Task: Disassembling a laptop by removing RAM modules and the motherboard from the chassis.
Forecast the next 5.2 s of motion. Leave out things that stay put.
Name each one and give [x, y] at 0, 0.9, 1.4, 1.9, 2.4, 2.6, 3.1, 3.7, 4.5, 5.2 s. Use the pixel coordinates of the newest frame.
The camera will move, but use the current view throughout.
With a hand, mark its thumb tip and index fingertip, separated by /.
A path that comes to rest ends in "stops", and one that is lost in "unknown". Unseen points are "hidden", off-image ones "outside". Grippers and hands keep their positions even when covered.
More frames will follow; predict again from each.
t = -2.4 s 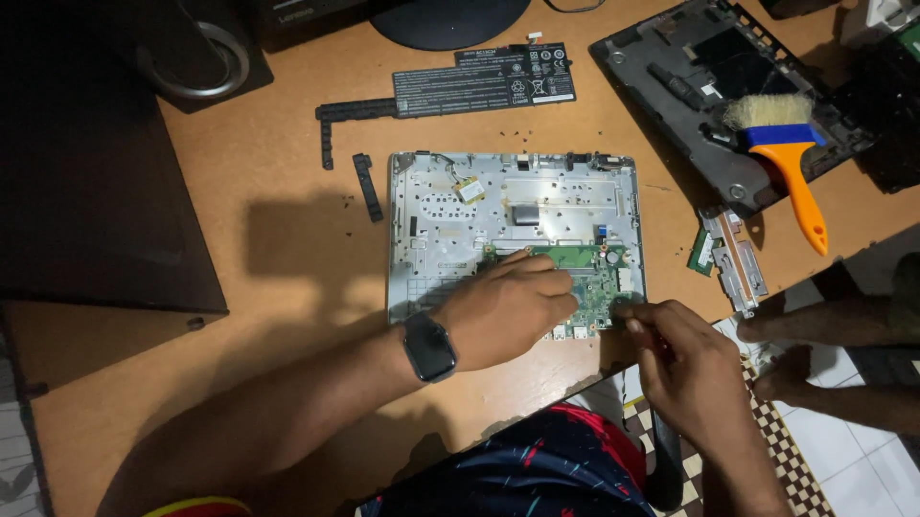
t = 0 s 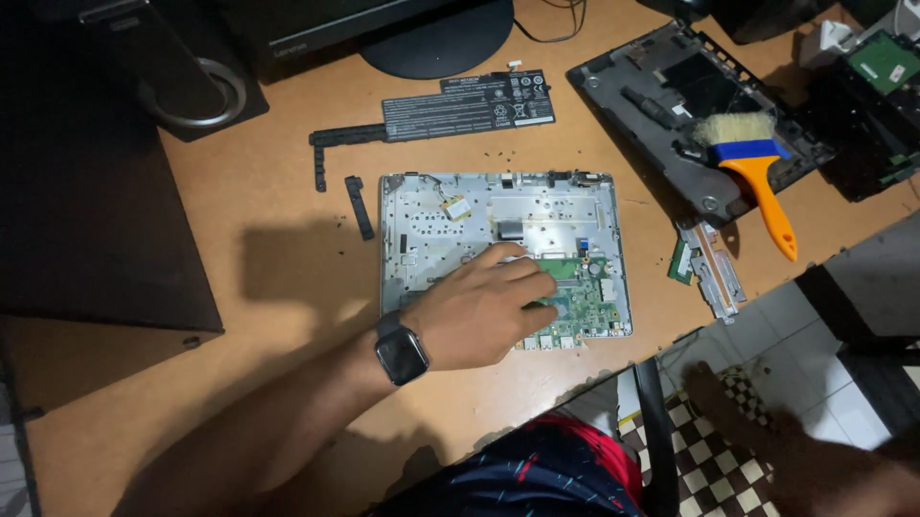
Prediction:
red-handled screwdriver: hidden hidden [590, 339] [584, 337] [655, 350] [685, 355] hidden hidden hidden [651, 355]
left hand: [533, 311]/[543, 314] [543, 299]/[535, 306] [529, 323]/[530, 309] [528, 320]/[524, 313] [535, 306]/[530, 309] [518, 310]/[543, 313] [530, 317]/[530, 327] [474, 209]/[483, 226] [488, 311]/[500, 299] [541, 307]/[530, 314]

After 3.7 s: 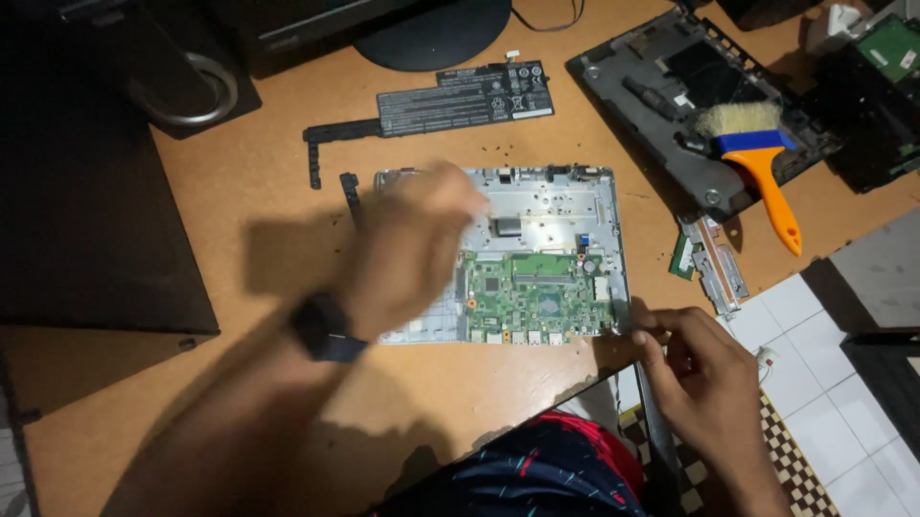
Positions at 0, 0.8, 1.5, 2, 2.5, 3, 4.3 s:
left hand: [467, 203]/[478, 220] [484, 306]/[497, 294] [540, 302]/[529, 309] [533, 291]/[545, 291] [523, 292]/[542, 301] [519, 254]/[509, 265] [470, 342]/[444, 323]
right hand: [637, 335]/[643, 328] [627, 343]/[623, 322] [599, 337]/[613, 319] [600, 336]/[613, 310] [599, 338]/[618, 298] [607, 343]/[631, 294] [590, 302]/[613, 289]

